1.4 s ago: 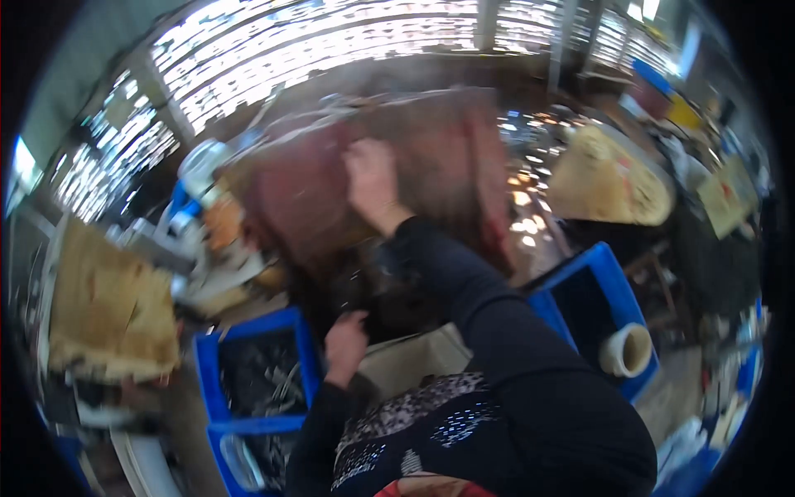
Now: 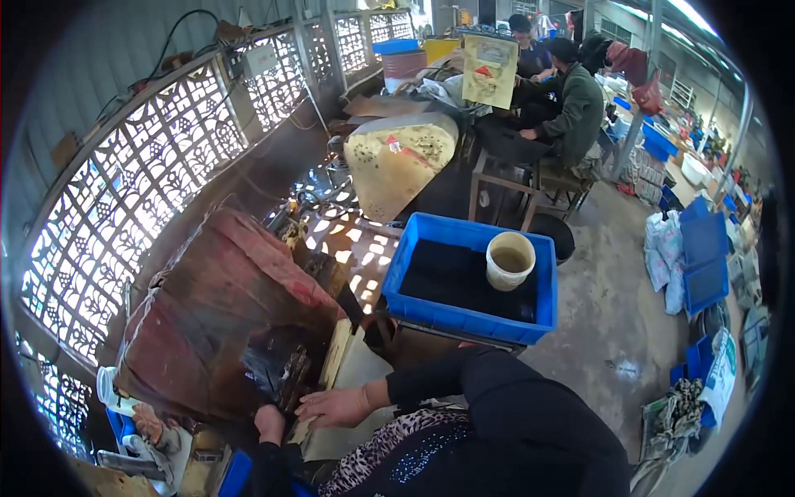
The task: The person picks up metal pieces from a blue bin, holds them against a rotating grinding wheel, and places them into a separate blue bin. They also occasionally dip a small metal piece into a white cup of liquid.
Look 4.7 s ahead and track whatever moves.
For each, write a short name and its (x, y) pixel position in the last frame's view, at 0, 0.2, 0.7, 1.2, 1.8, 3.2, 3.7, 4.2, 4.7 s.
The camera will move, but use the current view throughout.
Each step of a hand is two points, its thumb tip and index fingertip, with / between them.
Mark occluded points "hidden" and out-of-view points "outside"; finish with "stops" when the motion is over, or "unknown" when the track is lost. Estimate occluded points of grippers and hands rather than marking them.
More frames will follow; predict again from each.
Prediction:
dark flat metal strip: hidden hidden hidden (260, 386) hidden hidden (209, 351) (200, 343) (256, 408)
hinged metal jig with rod handle: (289, 376) (289, 376) (289, 376) (289, 376) (289, 376) (291, 387) (272, 360) (267, 359) (263, 365)
left hand: (274, 409)/(275, 414) (261, 408)/(263, 413) (272, 407)/(254, 383) (262, 397)/(260, 388) (272, 404)/(275, 394) (331, 416)/(332, 408) (219, 353)/(204, 344) (209, 344)/(192, 336) (265, 418)/(252, 410)
right hand: (323, 426)/(312, 426) (307, 410)/(298, 405) (269, 371)/(267, 366) (303, 336)/(307, 333) (308, 347)/(307, 343) stops

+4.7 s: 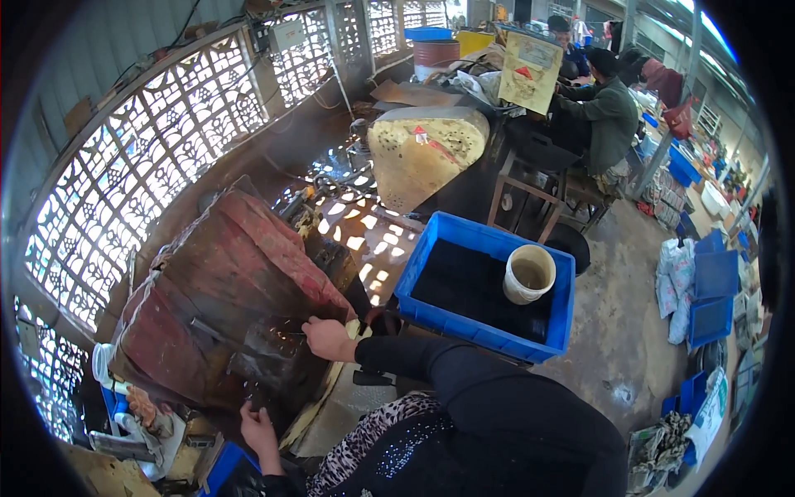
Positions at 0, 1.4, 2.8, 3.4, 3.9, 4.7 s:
dark flat metal strip: (296, 327) hidden (311, 321) (320, 307) (317, 312) (313, 329)
left hand: (261, 409)/(249, 401) (285, 409)/(281, 407) outside outside outside (279, 492)/outside
right hand: (311, 339)/(311, 335) (322, 325)/(326, 322) (319, 325)/(323, 320) (325, 313)/(330, 308) (322, 318)/(327, 312) (315, 332)/(320, 329)

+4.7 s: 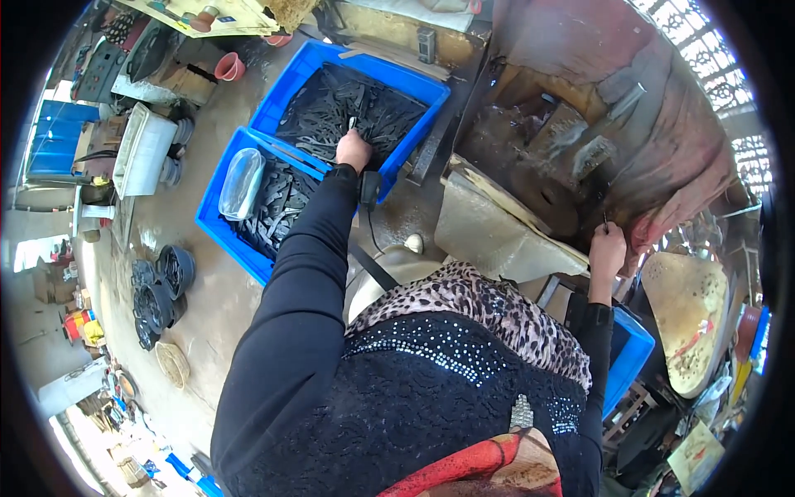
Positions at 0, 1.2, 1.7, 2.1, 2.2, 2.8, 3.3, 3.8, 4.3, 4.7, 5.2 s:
dark flat metal strip: (605, 221) (592, 213) (647, 174) (658, 170) (660, 138) (613, 33) (609, 34) (614, 35) stops
dark flat metal strip: (352, 125) (524, 129) (533, 141) hidden hidden hidden hidden hidden hidden hidden hidden
left hand: (367, 141)/(358, 140) (513, 142)/(513, 132) (516, 149)/(536, 132) (500, 157)/(515, 158) (496, 158)/(503, 159) (499, 159)/(504, 160) (510, 166)/(516, 168) (503, 163)/(508, 166) (511, 164)/(518, 167) (507, 160)/(513, 165) (495, 156)/(498, 160)
right hand: (603, 225)/(603, 228) (593, 225)/(592, 231) (635, 176)/(631, 168) (646, 166)/(638, 166) (652, 139)/(644, 139) (618, 44)/(623, 47) stops

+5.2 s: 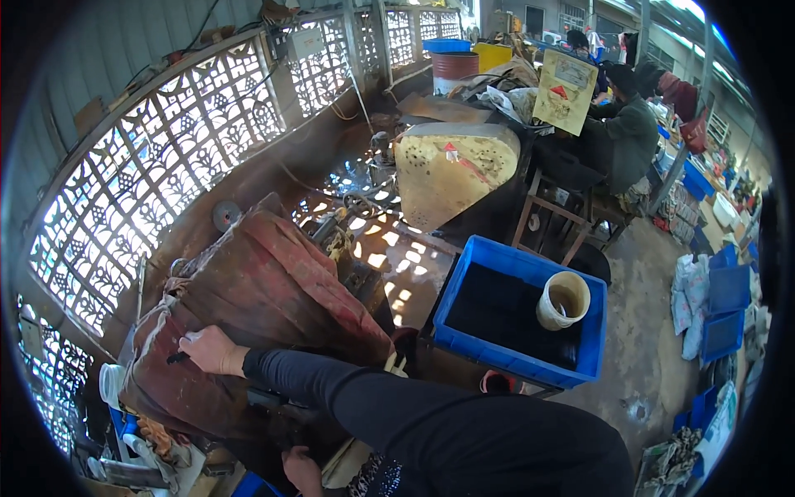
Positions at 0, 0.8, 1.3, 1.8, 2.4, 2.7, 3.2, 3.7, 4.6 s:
dark flat metal strip: (179, 357) (180, 357) (184, 351) (181, 354) (178, 357) (186, 357) (261, 426) (354, 479) hidden
left hand: (301, 455)/(305, 451) (306, 455)/(311, 449) (314, 451)/(322, 445) (307, 452)/(314, 446) (303, 454)/(310, 448) (296, 452)/(298, 444) (275, 444)/(267, 431) (292, 434)/(289, 435) (316, 439)/(314, 441)
right hand: (188, 353)/(189, 348) (188, 352)/(191, 348) (192, 350)/(195, 343) (189, 353)/(192, 346) (186, 354)/(188, 349) (198, 358)/(200, 352) (323, 462)/(320, 459) (359, 471)/(357, 469) (312, 418)/(310, 422)

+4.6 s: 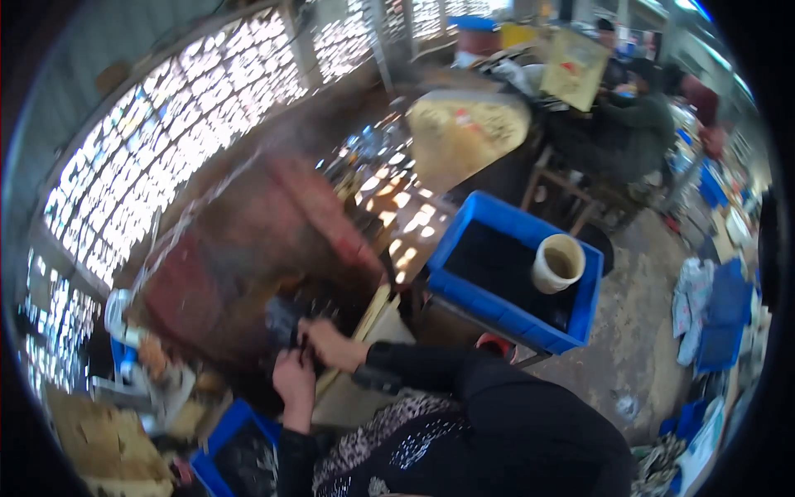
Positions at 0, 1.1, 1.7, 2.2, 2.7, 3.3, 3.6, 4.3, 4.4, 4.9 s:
dark flat metal strip: hidden (285, 329) (290, 323) (289, 326) (277, 316) (259, 301) (231, 268) (266, 345) (271, 345) (291, 350)
hinged metal jig with rod handle: (314, 331) (314, 331) (314, 331) (314, 331) (314, 336) (290, 308) (282, 301) (291, 303) stops
left hand: (304, 351)/(302, 355) (282, 345)/(280, 331) (289, 346)/(295, 330) (287, 351)/(295, 335) (346, 376)/(348, 351) (275, 297)/(261, 290) (245, 268)/(232, 268) (276, 365)/(277, 351) (280, 366)/(283, 354) (292, 365)/(295, 354)
right hand: (305, 333)/(302, 337) (325, 293)/(328, 297) (333, 298)/(339, 295) (333, 296)/(338, 293) (333, 287)/(335, 282) (336, 281)/(337, 278) (336, 282)/(337, 278) (332, 294)/(335, 293) (335, 297)/(337, 296) (346, 296)/(347, 294)

